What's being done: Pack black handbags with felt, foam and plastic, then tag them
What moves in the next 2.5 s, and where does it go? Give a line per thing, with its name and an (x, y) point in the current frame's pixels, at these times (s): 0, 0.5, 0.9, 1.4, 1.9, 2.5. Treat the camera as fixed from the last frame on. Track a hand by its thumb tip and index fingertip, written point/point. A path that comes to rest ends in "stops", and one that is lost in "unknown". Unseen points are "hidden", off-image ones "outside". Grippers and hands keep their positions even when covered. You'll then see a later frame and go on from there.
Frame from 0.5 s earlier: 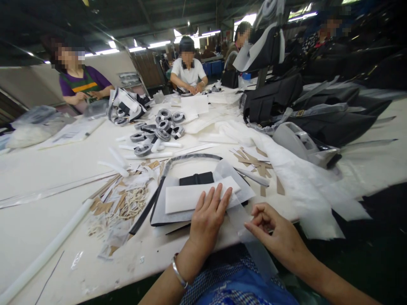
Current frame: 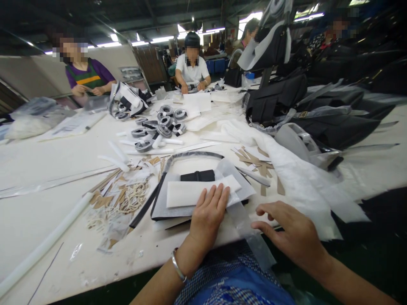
translucent plastic strip: (251, 236) (251, 236) (251, 236) (252, 238) (253, 249) (254, 234)
left hand: (220, 205)/(228, 189) (222, 205)/(227, 188) (230, 204)/(231, 188) stops
right hand: (252, 223)/(256, 214) (237, 198)/(229, 191) (237, 197)/(230, 193) (271, 241)/(249, 234) (262, 261)/(244, 251) (264, 229)/(242, 225)

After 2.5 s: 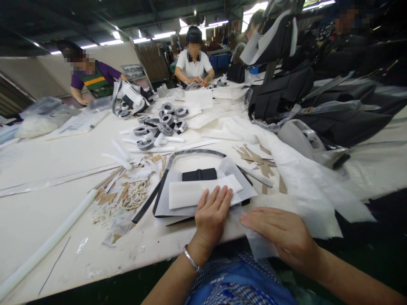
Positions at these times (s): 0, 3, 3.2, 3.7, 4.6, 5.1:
translucent plastic strip: (252, 233) (232, 182) (232, 183) (231, 182) (230, 189) (227, 189)
right hand: (263, 228)/(241, 223) (362, 168)/(351, 173) (354, 165)/(349, 171) (378, 161)/(375, 166) (230, 186)/(236, 185) (225, 185)/(226, 178)

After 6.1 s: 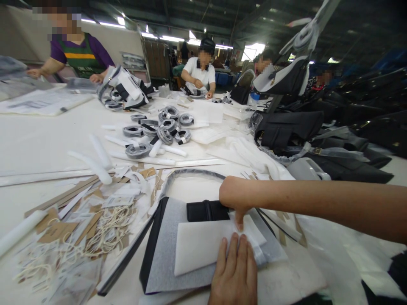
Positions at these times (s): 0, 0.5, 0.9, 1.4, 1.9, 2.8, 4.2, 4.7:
black handbag with felt and foam: (207, 241) (207, 241) (207, 241) (207, 241) (207, 241) (213, 236) (218, 201) (218, 199)
translucent plastic strip: (252, 246) (250, 243) (250, 240) (247, 183) stops
left hand: (250, 267)/(250, 245) (253, 270)/(251, 246) (245, 267)/(248, 244) (251, 274)/(252, 244) (246, 276)/(255, 245) (178, 269)/(197, 251) (182, 227)/(196, 207) (180, 227)/(190, 203)
right hand: (242, 229)/(238, 207) (232, 199)/(225, 185) (234, 221)/(226, 202) (231, 203)/(225, 190) (236, 202)/(229, 190) outside (304, 226)/(298, 220) (305, 211)/(290, 211)

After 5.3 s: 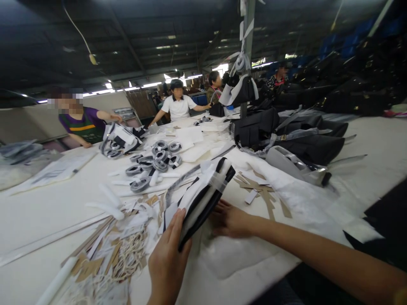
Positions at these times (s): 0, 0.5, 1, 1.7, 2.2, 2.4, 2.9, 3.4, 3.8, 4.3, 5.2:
black handbag with felt and foam: (200, 199) (200, 201) (204, 202) (212, 208) (227, 226) stops
translucent plastic strip: (226, 246) (216, 255) (206, 293) (208, 274) (206, 233) (205, 221) (203, 197) (201, 204) (195, 194) (189, 204) (205, 252)
left hand: (180, 235)/(181, 210) (181, 236)/(184, 210) (186, 235)/(191, 208) (192, 241)/(204, 226) (199, 258)/(210, 249) (200, 257)/(210, 250) (204, 262)/(216, 256) (211, 263)/(222, 255) (218, 255)/(228, 248) (216, 255)/(228, 247) (217, 260)/(221, 239)
right hand: (214, 235)/(206, 217) (235, 251)/(230, 240) outside (212, 245)/(201, 241) unknown

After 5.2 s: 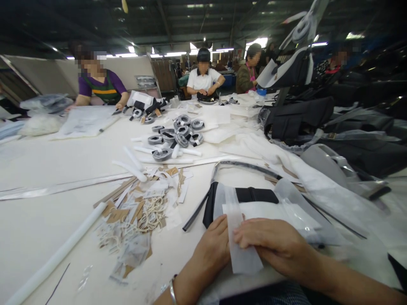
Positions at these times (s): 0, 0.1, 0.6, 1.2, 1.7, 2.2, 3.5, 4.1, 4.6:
translucent plastic strip: (238, 233) (240, 235) (238, 247) (236, 241) (231, 206) (232, 208) (239, 288) (236, 286) (236, 286)
left hand: (243, 242)/(249, 224) (241, 240)/(245, 225) (227, 232)/(234, 220) (227, 232)/(236, 222) (240, 265)/(238, 220) (227, 237)/(239, 226) (227, 235)/(240, 226) (231, 239)/(240, 224) (229, 238)/(242, 226)
right hand: (252, 242)/(241, 249) (252, 246)/(243, 252) (251, 257)/(241, 260) (256, 253)/(248, 238) (237, 232)/(233, 221) (237, 267)/(225, 269) outside outside outside

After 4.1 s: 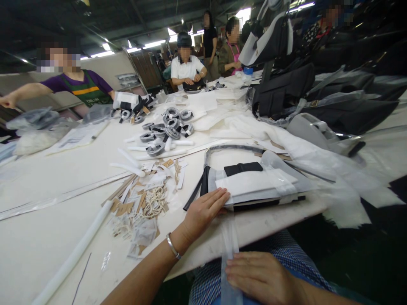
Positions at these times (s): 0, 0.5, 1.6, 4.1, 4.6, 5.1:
translucent plastic strip: (230, 241) (229, 241) (222, 191) hidden hidden (219, 180)
left hand: (225, 209)/(230, 195) (223, 208)/(231, 196) (221, 202)/(215, 185) unknown
right hand: (243, 290)/(229, 282) (243, 293)/(229, 285) (219, 181)/(222, 183) (403, 136)/(377, 146) (385, 149)/(375, 155) (364, 167)/(336, 170)

